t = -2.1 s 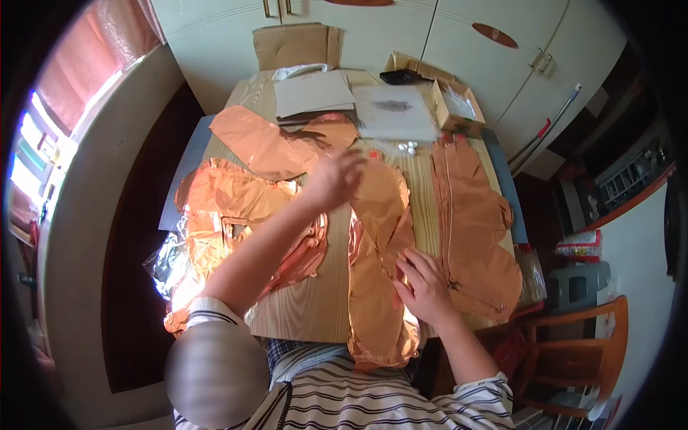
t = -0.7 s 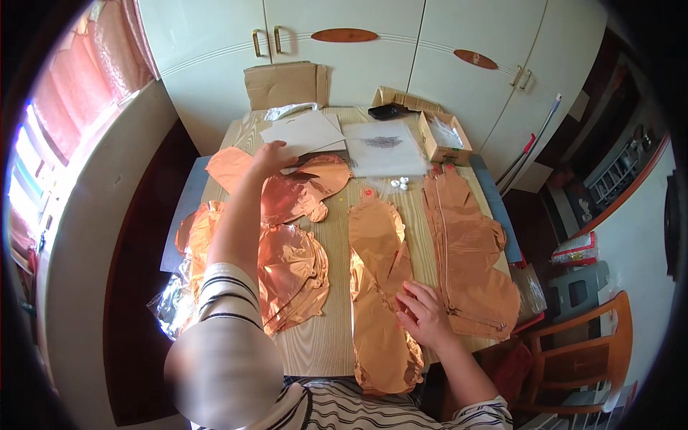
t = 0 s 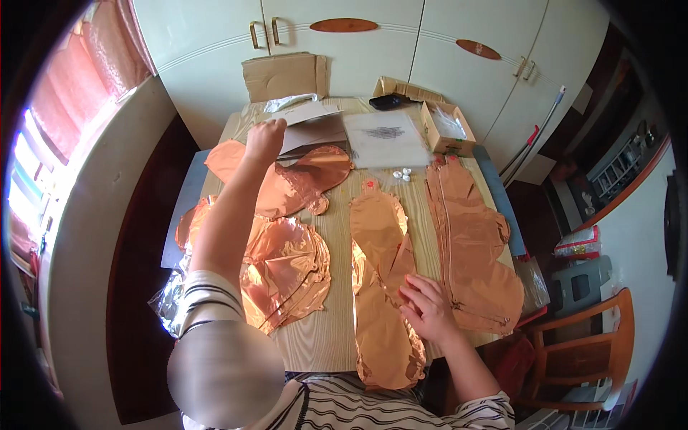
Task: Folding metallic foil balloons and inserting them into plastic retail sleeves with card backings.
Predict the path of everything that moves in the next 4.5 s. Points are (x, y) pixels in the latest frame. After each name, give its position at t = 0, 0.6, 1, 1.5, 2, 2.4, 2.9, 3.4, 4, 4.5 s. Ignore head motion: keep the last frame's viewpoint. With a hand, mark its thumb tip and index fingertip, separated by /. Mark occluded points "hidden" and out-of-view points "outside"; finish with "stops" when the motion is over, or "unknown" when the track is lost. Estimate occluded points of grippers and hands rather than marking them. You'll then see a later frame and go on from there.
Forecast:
printed FALL backing card: (306, 113) (431, 244) (387, 293) (387, 306) (396, 324) (389, 332) (382, 337) (448, 305) (383, 351) (381, 350)
bunch of copper foil balloons: (385, 285) (385, 285) (385, 285) (385, 285) (388, 346) (387, 357) (374, 301) (416, 262) (373, 304) (375, 295)
left hand: (280, 129)/(280, 130) (394, 299)/(409, 281) (368, 365)/(370, 339) (349, 358)/(363, 334) (347, 375)/(366, 350) (356, 370)/(361, 361) (352, 365)/(347, 357) (380, 381)/(377, 364) (354, 379)/(371, 366) (344, 355)/(362, 347)
right hand: (405, 306)/(405, 289) (431, 255)/(419, 245) (415, 302)/(411, 291) (427, 350)/(417, 333) (418, 371)/(416, 364) (422, 365)/(418, 356) (395, 372)/(401, 361) (443, 346)/(435, 341) (406, 379)/(412, 372) (425, 342)/(436, 326)

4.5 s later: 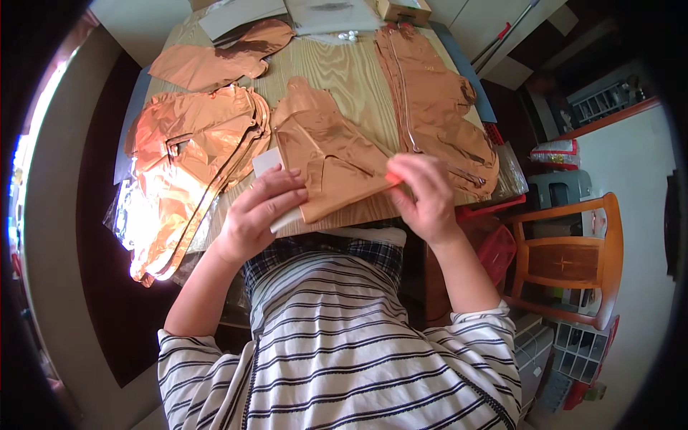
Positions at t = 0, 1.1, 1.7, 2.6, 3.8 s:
printed FALL backing card: (323, 183) (290, 184) (297, 182) (323, 183) (325, 181)
bunch of copper foil balloons: (328, 156) (321, 182) (306, 178) (314, 165) (315, 167)
left hand: (288, 209)/(305, 191) (258, 225)/(288, 187) (305, 236)/(302, 213) (299, 238)/(303, 220) (299, 238)/(303, 214)
right hand: (385, 188)/(393, 161) (361, 233)/(360, 240) (365, 224)/(364, 189) (369, 226)/(358, 201) (362, 230)/(352, 198)

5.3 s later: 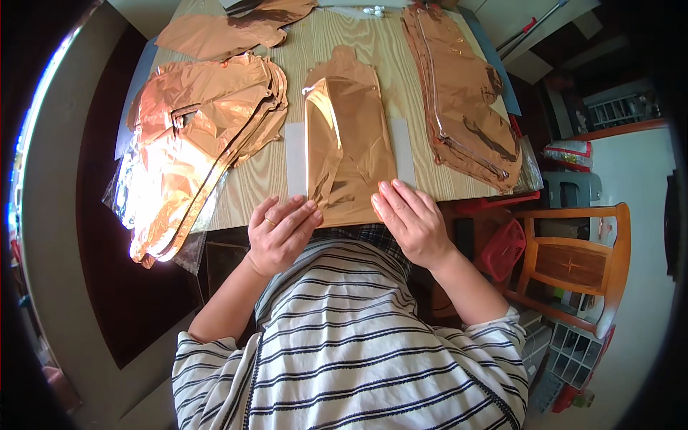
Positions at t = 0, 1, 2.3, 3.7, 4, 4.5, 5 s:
printed FALL backing card: (348, 172) (354, 149) (357, 176) (341, 183) (343, 193) (348, 194) (341, 215)
bunch of copper foil balloons: (348, 145) (351, 126) (358, 148) (341, 142) (345, 146) (352, 154) (344, 178)
left hand: (314, 222)/(319, 214) (312, 210)/(331, 195) (341, 230)/(361, 192) (337, 206)/(348, 175) (319, 225)/(318, 176) (320, 219)/(331, 178) (298, 190)/(269, 125)
right hand: (386, 214)/(379, 195) (360, 224)/(346, 187) (420, 209)/(422, 226) (394, 188)/(394, 203) (397, 194)/(398, 210) (410, 206)/(420, 220) (395, 233)/(389, 229)

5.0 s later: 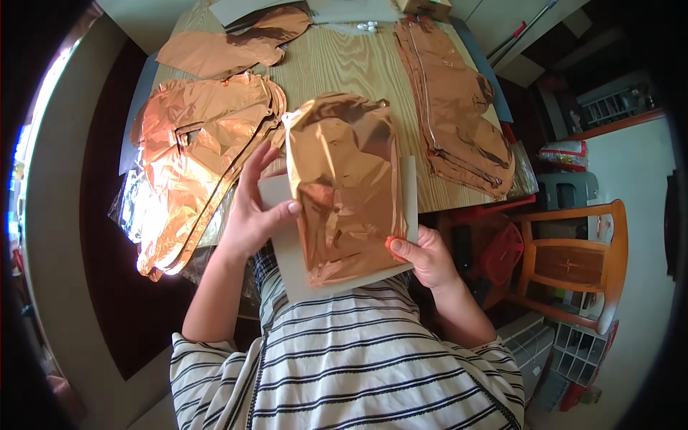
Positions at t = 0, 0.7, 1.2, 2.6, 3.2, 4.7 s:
printed FALL backing card: (342, 228) (345, 263) (353, 278) (348, 213) stops
bunch of copper foil balloons: (344, 193) (348, 226) (354, 262) (353, 203) (351, 205) (357, 206)
left hand: (302, 206)/(271, 144) (305, 224)/(287, 165) (299, 242)/(303, 227) (351, 176)/(347, 154) (345, 174)/(344, 155) (383, 161)/(369, 157)
right hand: (394, 243)/(388, 239) (397, 221)/(404, 177) (411, 238)/(405, 223) (399, 233)/(413, 236) (392, 233)/(391, 255) (405, 229)/(422, 222)

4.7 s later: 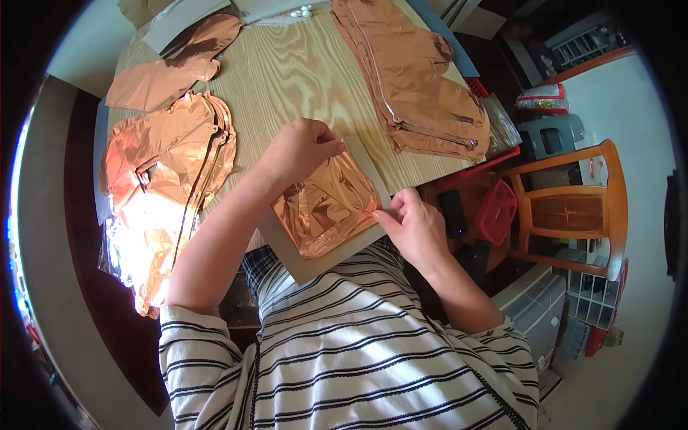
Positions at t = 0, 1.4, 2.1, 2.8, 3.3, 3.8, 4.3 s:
left hand: (342, 148)/(329, 148) (362, 180)/(364, 175) (358, 177)/(361, 167) (344, 163)/(337, 125) (339, 167)/(333, 145) (339, 164)/(328, 154) (347, 149)/(335, 153)
right hand: (381, 214)/(398, 204) (369, 193)/(368, 189) (377, 202)/(400, 189) (371, 212)/(387, 194) (370, 228)/(369, 228) (374, 229)/(377, 229) (375, 231)/(376, 229)

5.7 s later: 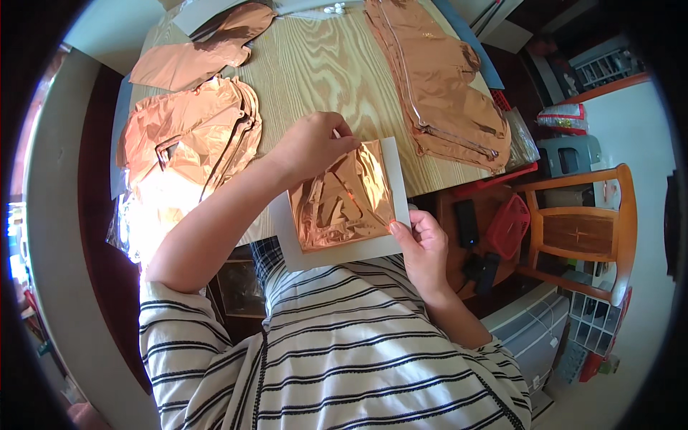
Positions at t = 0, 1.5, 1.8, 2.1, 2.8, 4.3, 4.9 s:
printed FALL backing card: (340, 204) (335, 175) (331, 175) (327, 178) (327, 177) (331, 175) (339, 170)
bunch of copper foil balloons: (340, 198) (338, 167) (334, 164) (332, 165) (334, 163) (331, 161) (337, 155)
left hand: (355, 144)/(338, 147) (330, 139)/(312, 115) (343, 179)/(329, 134) (342, 179)/(330, 134) (357, 172)/(325, 128) (338, 179)/(298, 130) (341, 161)/(309, 124)
right hand: (392, 223)/(395, 217) (383, 181)/(389, 175) (383, 181)/(395, 167) (347, 167)/(358, 128) (342, 164)/(343, 116) (408, 198)/(418, 202) (394, 188)/(384, 189)

